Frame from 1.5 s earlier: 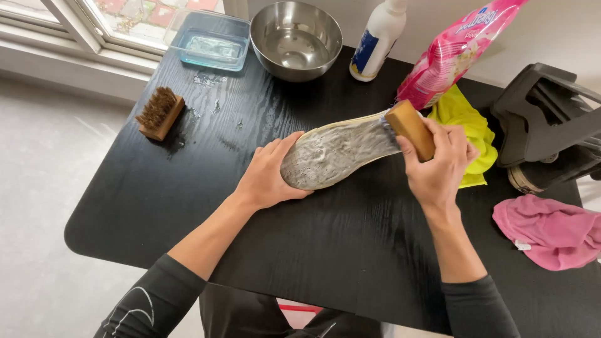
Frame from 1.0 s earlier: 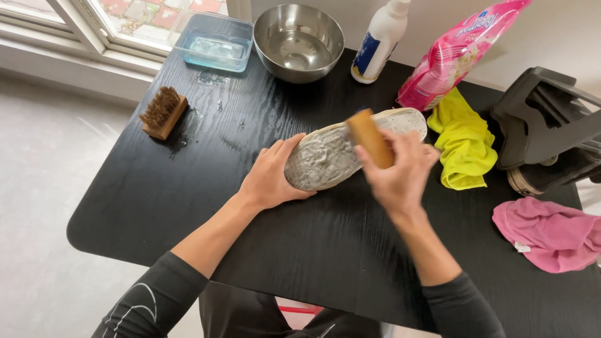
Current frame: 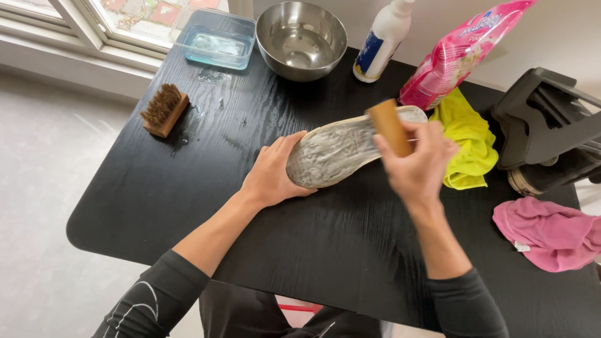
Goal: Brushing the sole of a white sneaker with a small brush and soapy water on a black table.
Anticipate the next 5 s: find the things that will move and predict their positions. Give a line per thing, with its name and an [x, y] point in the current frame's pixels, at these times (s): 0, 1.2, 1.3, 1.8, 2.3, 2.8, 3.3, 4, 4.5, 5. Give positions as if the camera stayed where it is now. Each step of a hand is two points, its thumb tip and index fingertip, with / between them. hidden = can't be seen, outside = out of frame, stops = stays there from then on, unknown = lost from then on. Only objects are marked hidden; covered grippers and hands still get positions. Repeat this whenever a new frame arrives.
white sneaker: [349, 146] [348, 144] [346, 143] [340, 142] [346, 126] [328, 140] [336, 128] [343, 129] [337, 130] [334, 133]
wooden brush with blue and white bristles: [390, 129] [415, 125] [399, 129] [374, 137] [339, 141] [353, 124] [313, 152] [325, 145] [312, 158] [307, 171]
left hand: [315, 192]/[306, 134] [316, 190]/[306, 130] [316, 188]/[304, 128] [321, 187]/[300, 123] [320, 185]/[295, 119] [316, 183]/[292, 119] [317, 183]/[295, 121] [320, 186]/[300, 122] [318, 186]/[297, 122] [317, 187]/[294, 122]
right hand: [374, 139]/[402, 126] [399, 134]/[429, 124] [380, 139]/[411, 129] [356, 147]/[385, 135] [325, 159]/[347, 132] [337, 139]/[358, 112] [303, 169]/[319, 139] [314, 164]/[332, 134] [307, 181]/[316, 142] [312, 192]/[307, 156]

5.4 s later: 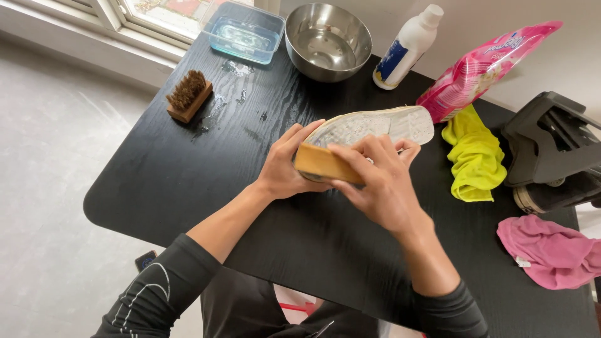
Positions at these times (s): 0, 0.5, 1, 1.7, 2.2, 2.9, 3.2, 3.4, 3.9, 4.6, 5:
white sneaker: [359, 131] [362, 134] [361, 131] [356, 125] [354, 122] [352, 118] [352, 119] [346, 136] [345, 139] [358, 139] [361, 138]
wooden brush with blue and white bristles: [329, 164] [324, 177] [331, 167] [334, 161] [349, 154] [315, 155] [324, 149] [368, 118] [360, 124] [383, 126] [408, 119]
left hand: [335, 185]/[321, 120] [331, 184]/[324, 120] [337, 187]/[323, 119] [336, 175]/[317, 111] [333, 170]/[313, 110] [333, 176]/[313, 114] [334, 174]/[314, 114] [337, 175]/[317, 111] [340, 179]/[323, 112] [340, 181]/[325, 114] [334, 180]/[323, 116]
right hand: [333, 182]/[330, 149] [334, 193]/[323, 163] [340, 185]/[333, 154] [336, 177]/[331, 147] [349, 171]/[345, 138] [320, 172]/[314, 139] [327, 165]/[327, 130] [353, 132]/[376, 105] [349, 140]/[366, 110] [364, 140]/[395, 122] [392, 131]/[422, 116]

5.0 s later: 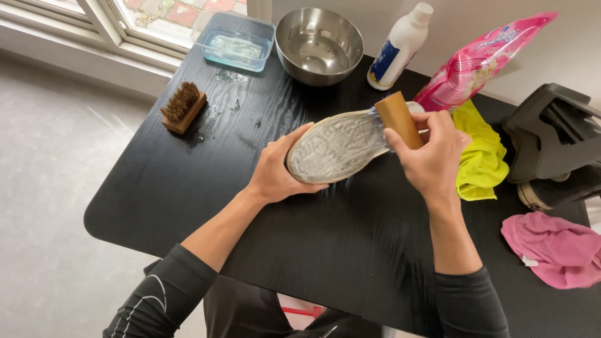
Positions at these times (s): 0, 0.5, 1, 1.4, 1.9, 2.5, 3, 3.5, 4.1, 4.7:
white sneaker: [351, 143] [353, 144] [352, 142] [346, 144] [355, 140] [356, 142] [359, 142] [358, 139] [353, 128] [347, 124]
wooden brush with blue and white bristles: [398, 121] [380, 127] [412, 122] [371, 137] [396, 123] [382, 129] [434, 120] [410, 126] [400, 123] [370, 133]
left hand: [327, 186]/[312, 122] [329, 187]/[315, 126] [321, 187]/[310, 125] [323, 185]/[311, 122] [323, 186]/[313, 125] [325, 187]/[316, 126] [325, 187]/[316, 127] [325, 183]/[312, 125] [329, 177]/[305, 123] [325, 173]/[299, 128]
right hand: [382, 134]/[412, 118] [363, 140]/[392, 124] [395, 134]/[425, 120] [360, 155]/[380, 132] [379, 137]/[409, 122] [367, 146]/[394, 129] [421, 126]/[451, 117] [394, 136]/[423, 127] [385, 132]/[415, 123] [355, 146]/[384, 134]

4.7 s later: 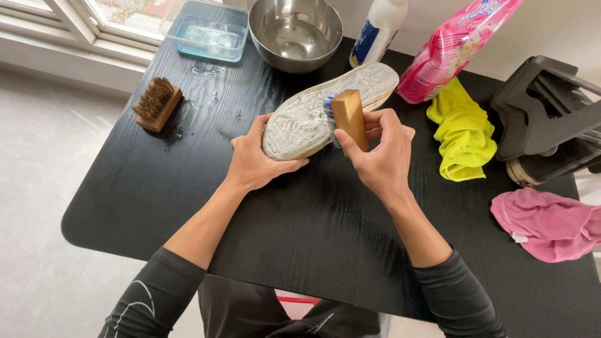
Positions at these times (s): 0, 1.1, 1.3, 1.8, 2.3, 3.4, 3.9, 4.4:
white sneaker: [325, 111] [334, 110] [327, 124] [337, 112] [335, 126] [335, 126] [331, 130] [339, 126]
wooden brush with blue and white bristles: [348, 119] [329, 131] [355, 111] [317, 131] [365, 106] [371, 106] [350, 116] [412, 99]
left hand: [305, 164]/[276, 118] [310, 175]/[287, 117] [309, 175]/[285, 116] [310, 178]/[287, 117] [310, 179]/[289, 118] [305, 178]/[286, 119] stops
right hand: [333, 134]/[362, 119] [320, 150]/[331, 121] [342, 129]/[361, 103] [309, 150]/[327, 122] [351, 122]/[376, 104] [358, 119]/[383, 102] [339, 132]/[361, 111] [403, 104]/[430, 95]

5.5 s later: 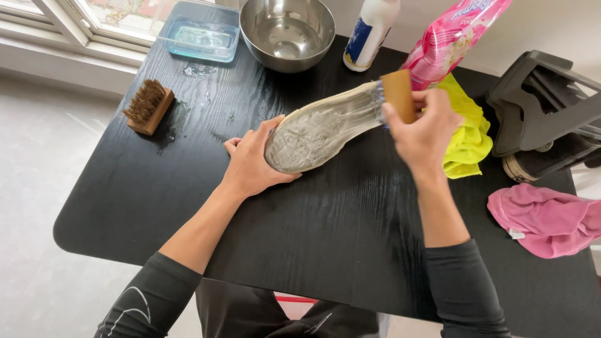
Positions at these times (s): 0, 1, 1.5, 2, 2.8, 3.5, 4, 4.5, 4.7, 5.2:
white sneaker: [331, 126] [332, 123] [331, 122] [332, 123] [331, 122] [330, 122] [327, 122] [321, 120] [308, 125] [319, 118]
wooden brush with blue and white bristles: [396, 98] [389, 98] [416, 87] [418, 87] [426, 86] [373, 98] [352, 106] [355, 102] [328, 116] [368, 88]
left hand: [302, 178]/[282, 118] [303, 177]/[282, 118] [302, 177]/[281, 116] [303, 176]/[282, 115] [303, 176]/[280, 115] [305, 177]/[281, 115] [309, 173]/[282, 111] [309, 169]/[280, 105] stops
right hand: [385, 108]/[414, 94] [379, 111]/[405, 99] [406, 93]/[432, 80] [408, 91]/[435, 79] [414, 92]/[444, 82] [358, 107]/[386, 94] [335, 122]/[362, 105] [341, 118]/[366, 96] [313, 137]/[332, 108] [355, 100]/[380, 76]

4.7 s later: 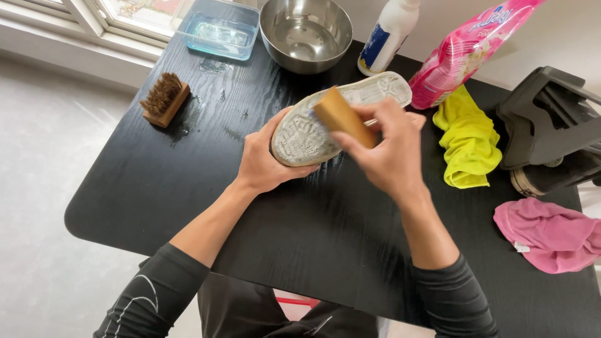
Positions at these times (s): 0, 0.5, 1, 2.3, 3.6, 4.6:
white sneaker: [324, 126] [335, 119] [335, 120] [336, 119] [332, 126] [339, 119]
wooden brush with blue and white bristles: [345, 118] [385, 92] [383, 93] [409, 88] [352, 105] [423, 94]
right hand: [328, 138]/[349, 110] [371, 103]/[397, 81] [373, 103]/[390, 77] [398, 94]/[424, 85] [338, 121]/[360, 100] [417, 94]/[436, 91]

